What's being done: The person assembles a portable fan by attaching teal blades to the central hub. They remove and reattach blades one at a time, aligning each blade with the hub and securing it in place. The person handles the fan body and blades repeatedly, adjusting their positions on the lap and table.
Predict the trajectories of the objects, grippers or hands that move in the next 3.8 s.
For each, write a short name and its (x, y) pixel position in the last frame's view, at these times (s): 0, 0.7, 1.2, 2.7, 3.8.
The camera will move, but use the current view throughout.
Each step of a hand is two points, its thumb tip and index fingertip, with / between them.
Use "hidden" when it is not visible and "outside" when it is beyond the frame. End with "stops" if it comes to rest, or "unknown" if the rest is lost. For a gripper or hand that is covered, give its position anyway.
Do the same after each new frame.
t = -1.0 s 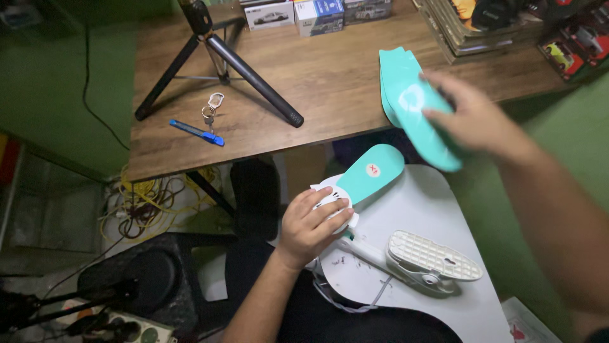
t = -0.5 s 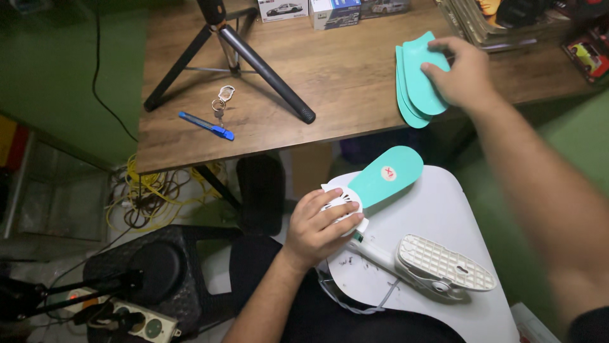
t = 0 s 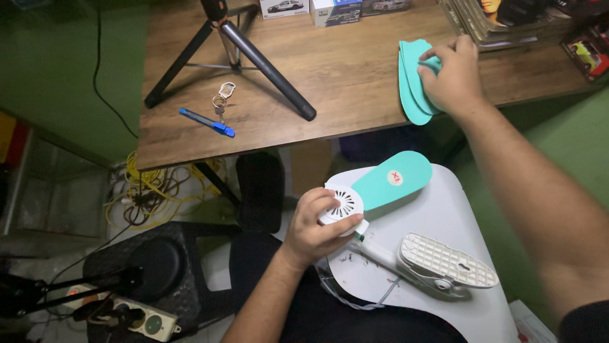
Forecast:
teal fan blade: (422, 74) (435, 79) stops
teal fan blade with round sticker: (392, 181) (398, 201) (416, 193) (424, 198) (442, 93)
left hand: (361, 230)/(361, 219) (351, 233)/(354, 214) (355, 213)/(362, 164) (359, 204)/(370, 172) (361, 215)/(366, 174)
right hand: (421, 69)/(426, 61) (384, 221)/(357, 187) (382, 218)/(365, 178) (387, 219)/(368, 176) (443, 81)/(454, 43)

